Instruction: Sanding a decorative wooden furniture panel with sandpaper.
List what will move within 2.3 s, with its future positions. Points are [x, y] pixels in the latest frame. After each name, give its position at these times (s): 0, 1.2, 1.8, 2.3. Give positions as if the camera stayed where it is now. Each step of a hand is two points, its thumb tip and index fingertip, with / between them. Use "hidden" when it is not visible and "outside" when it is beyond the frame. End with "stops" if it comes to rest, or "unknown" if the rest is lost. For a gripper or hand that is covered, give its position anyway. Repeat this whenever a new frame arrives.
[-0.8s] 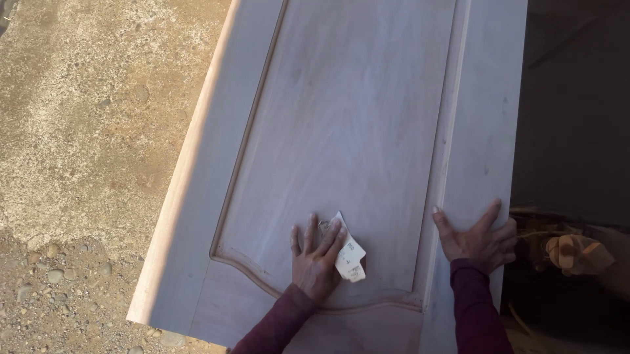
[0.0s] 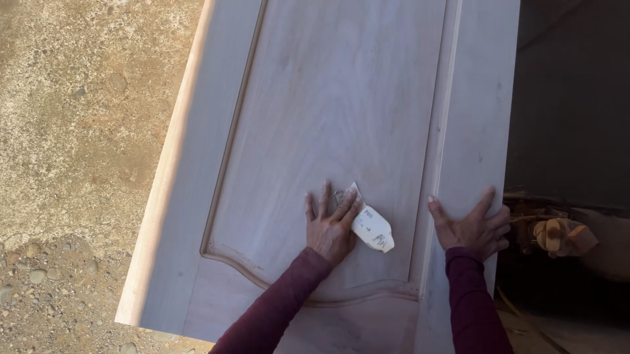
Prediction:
folded white sandpaper sheet: [367, 222] [412, 207] [431, 186] [419, 226]
left hand: [355, 226]/[359, 200] [393, 211]/[401, 182] [411, 189]/[421, 160] [398, 226]/[416, 197]
right hand: [426, 204]/[495, 189] [443, 201]/[491, 190] [448, 207]/[491, 193] [450, 205]/[489, 195]

